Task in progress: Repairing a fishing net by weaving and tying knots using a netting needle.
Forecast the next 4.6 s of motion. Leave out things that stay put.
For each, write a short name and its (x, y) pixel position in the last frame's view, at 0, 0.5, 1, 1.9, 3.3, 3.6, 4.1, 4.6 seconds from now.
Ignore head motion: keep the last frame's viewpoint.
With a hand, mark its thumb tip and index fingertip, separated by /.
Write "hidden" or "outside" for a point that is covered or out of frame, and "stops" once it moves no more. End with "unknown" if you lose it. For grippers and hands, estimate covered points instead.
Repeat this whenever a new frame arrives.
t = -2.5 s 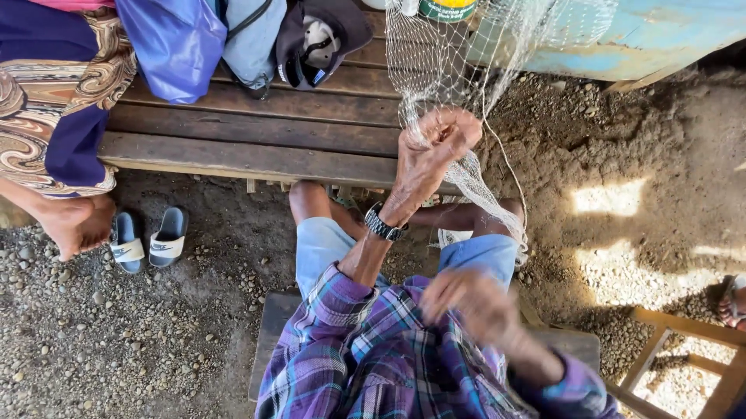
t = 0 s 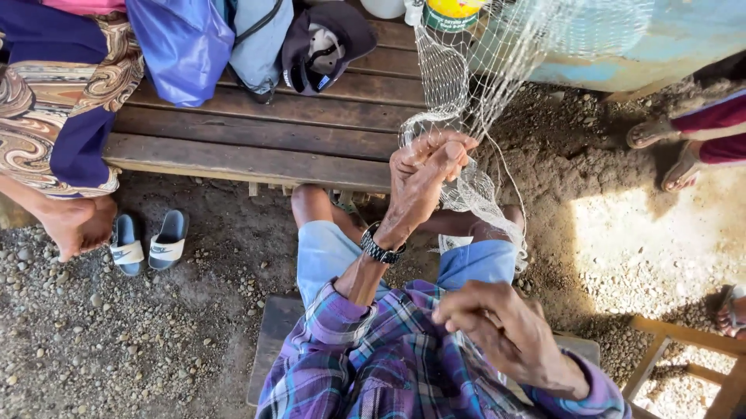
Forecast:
white mesh fishing net: (460, 99) (471, 105) (463, 109) (470, 105) (456, 100) (451, 94) (407, 84) (415, 83)
thin wooden netting needle: hidden (267, 371) (495, 185) (487, 158) hidden hidden hidden hidden
left hand: (459, 154)/(472, 144) (482, 182)/(480, 158) (459, 156)/(478, 152) (469, 152)/(485, 148) (461, 157)/(456, 144) (450, 150)/(444, 145) (409, 135)/(401, 125) (408, 135)/(404, 128)
right hand: (460, 326)/(448, 312) (336, 387)/(281, 352) (509, 202)/(510, 195) (500, 172)/(505, 157) outside/(458, 409) (430, 379)/(415, 373) (459, 379)/(436, 377) (506, 347)/(489, 343)

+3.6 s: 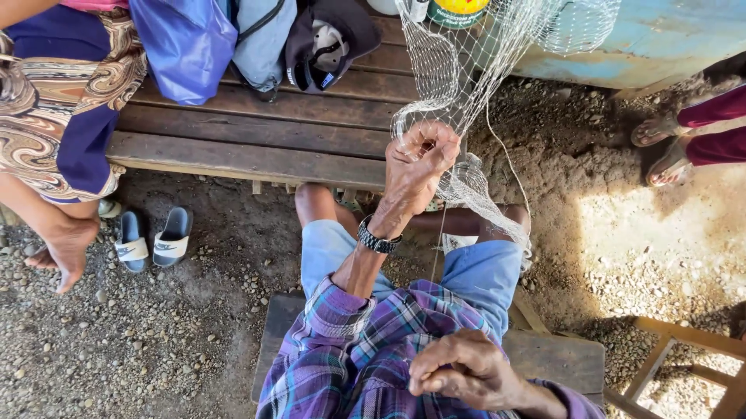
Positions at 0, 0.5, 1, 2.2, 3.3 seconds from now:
white mesh fishing net: (455, 91) (410, 81) (418, 80) (422, 84) (437, 82)
left hand: (454, 148)/(447, 143) (411, 133)/(404, 123) (410, 133)/(406, 126) (422, 141)/(414, 135) (414, 139)/(433, 131)
right hand: (432, 381)/(417, 375) (462, 382)/(438, 380) (509, 349)/(492, 344) (418, 389)/(400, 384) (483, 187)/(469, 176)

